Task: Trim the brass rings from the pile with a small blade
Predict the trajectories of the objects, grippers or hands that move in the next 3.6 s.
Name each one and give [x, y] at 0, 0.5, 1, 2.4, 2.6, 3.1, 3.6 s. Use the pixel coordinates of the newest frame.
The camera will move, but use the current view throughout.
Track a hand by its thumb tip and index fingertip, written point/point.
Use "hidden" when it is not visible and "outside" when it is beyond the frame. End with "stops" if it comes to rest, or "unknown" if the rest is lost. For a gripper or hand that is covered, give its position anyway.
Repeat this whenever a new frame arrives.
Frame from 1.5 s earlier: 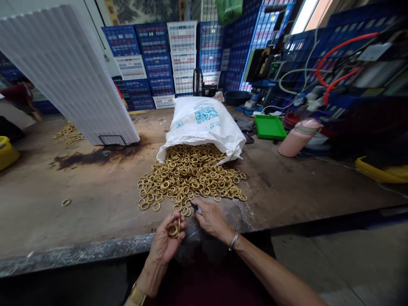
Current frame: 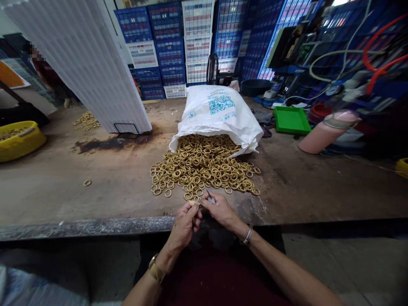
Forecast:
small trimming blade: [210, 197] [210, 204] [204, 204] [214, 188] [213, 189] [213, 191] [213, 193]
left hand: [197, 204]/[200, 209] [195, 203]/[197, 209] [198, 209]/[199, 218] unknown
right hand: [201, 201]/[204, 205] [204, 205]/[203, 209] [206, 208]/[201, 207] [205, 194]/[204, 192] [203, 194]/[204, 195] [203, 195]/[206, 200] [205, 196]/[205, 200]

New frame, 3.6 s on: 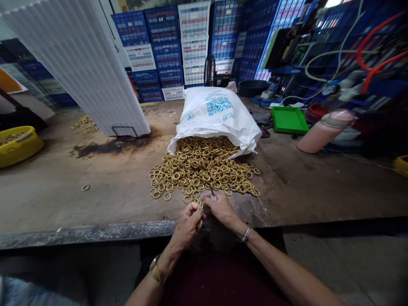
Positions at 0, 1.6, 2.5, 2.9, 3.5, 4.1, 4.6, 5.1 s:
small trimming blade: [213, 196] [202, 191] [209, 204] [212, 201] [203, 204] [200, 199] stops
brass ring: hidden hidden [197, 208] [199, 207] [199, 207] [183, 215] [182, 219] [179, 218]
left hand: [202, 208]/[202, 215] [205, 242]/[204, 242] [200, 209]/[201, 213] [199, 208]/[200, 213] [200, 209]/[201, 215] [181, 211]/[184, 210] [183, 207]/[184, 206] [181, 207]/[181, 206]
right hand: [205, 199]/[205, 203] [202, 194]/[201, 193] [201, 205]/[202, 208] [205, 203]/[204, 207] [206, 206]/[202, 205] [200, 204]/[197, 198] stops

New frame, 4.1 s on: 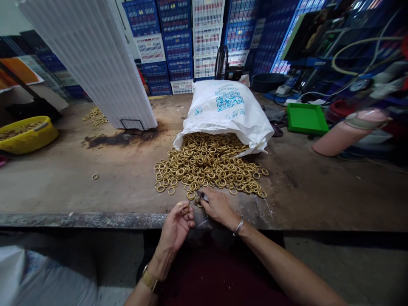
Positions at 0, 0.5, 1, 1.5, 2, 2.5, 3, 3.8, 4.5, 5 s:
small trimming blade: [203, 196] [202, 193] [201, 193] [206, 195] [207, 191] [206, 195] [201, 207] [201, 196] [210, 190] [208, 194]
left hand: [184, 207]/[187, 205] [186, 202]/[187, 202] [184, 202]/[184, 201] [193, 200]/[193, 204] [196, 203]/[198, 201] [195, 204]/[198, 209] [193, 203]/[196, 208] [183, 203]/[183, 204] [193, 203]/[193, 202] [197, 204]/[197, 207]
right hand: [203, 200]/[201, 195] [204, 196]/[201, 195] [201, 197]/[199, 194] [197, 197]/[196, 199] [197, 195]/[199, 199] [198, 199]/[198, 201] [205, 211]/[200, 213] [201, 202]/[199, 194] [203, 198]/[201, 194] [197, 199]/[199, 201]

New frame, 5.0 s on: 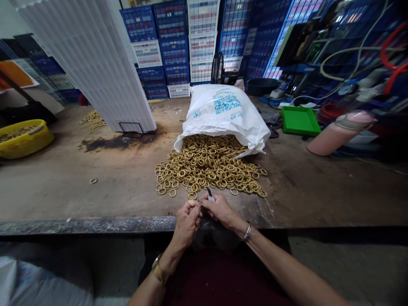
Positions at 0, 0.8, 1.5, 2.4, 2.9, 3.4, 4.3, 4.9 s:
small trimming blade: [210, 196] [203, 210] [195, 197] [219, 192] [211, 191] [212, 193] [213, 191] [208, 202]
brass ring: [199, 203] [195, 207] [190, 208] hidden hidden hidden hidden hidden
left hand: [200, 205]/[201, 208] [195, 205]/[195, 209] [186, 209]/[186, 212] [188, 207]/[189, 200] [194, 200]/[193, 203] [205, 193]/[203, 199] [204, 199]/[204, 204] [200, 199]/[201, 205]
right hand: [200, 200]/[202, 203] [207, 212]/[202, 213] [195, 201]/[193, 198] [215, 194]/[215, 193] [212, 194]/[212, 193] [207, 192]/[206, 194] [205, 194]/[206, 198] [209, 205]/[207, 208]

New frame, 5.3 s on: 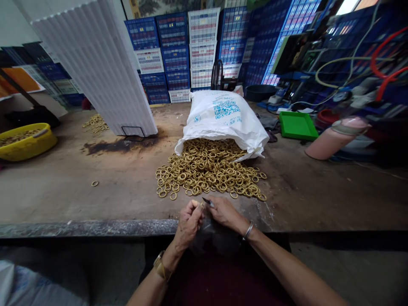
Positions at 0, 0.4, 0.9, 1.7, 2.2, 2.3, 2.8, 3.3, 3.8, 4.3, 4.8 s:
small trimming blade: [208, 202] [212, 196] [213, 197] [210, 202] [211, 198] [212, 197] [208, 209] [209, 197] [201, 187] [211, 193] [211, 201]
handful of brass rings: hidden [195, 218] [194, 219] [193, 221] [194, 224] [194, 223] [193, 222] [196, 228] [191, 224] [188, 219] hidden
left hand: [202, 205]/[202, 213] [196, 199]/[200, 207] [199, 203]/[195, 204] [200, 206]/[198, 209] [201, 209]/[200, 212] [201, 208]/[200, 211] [199, 207]/[197, 211] [201, 212]/[201, 215] [195, 217]/[193, 213] [191, 203]/[191, 209] [203, 200]/[203, 204]
right hand: [211, 206]/[207, 207] [203, 199]/[204, 208] [204, 201]/[206, 204] [202, 204]/[201, 203] [202, 201]/[204, 206] [204, 199]/[206, 204] [209, 212]/[206, 215] [212, 200]/[208, 200] [200, 189]/[200, 187] [207, 194]/[206, 194] [208, 203]/[204, 202]

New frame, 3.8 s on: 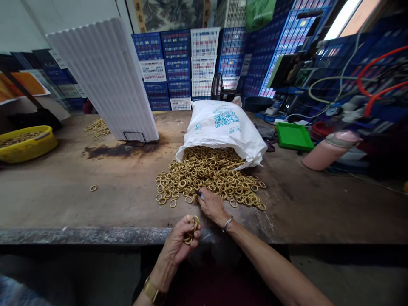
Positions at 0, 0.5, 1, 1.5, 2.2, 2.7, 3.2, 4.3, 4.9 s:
small trimming blade: [201, 195] [211, 201] [211, 209] [213, 210] [215, 204] [214, 204] [208, 216] [214, 205] [212, 209]
brass ring: hidden [203, 204] [203, 208] [205, 208] [203, 209] [203, 210] [201, 213] hidden hidden
left hand: [195, 226]/[193, 222] [191, 211]/[191, 217] [204, 208]/[203, 212] [205, 211]/[206, 216] [205, 211]/[206, 214] [202, 211]/[204, 216] [202, 211]/[202, 218] [199, 212]/[195, 216] [202, 211]/[200, 215]
right hand: [200, 197]/[199, 195] [207, 202]/[206, 202] [208, 212]/[204, 211] [209, 213]/[207, 214] [205, 207]/[207, 211] [206, 205]/[206, 209] [210, 220]/[206, 223] [203, 209]/[205, 213] [204, 211]/[207, 215]

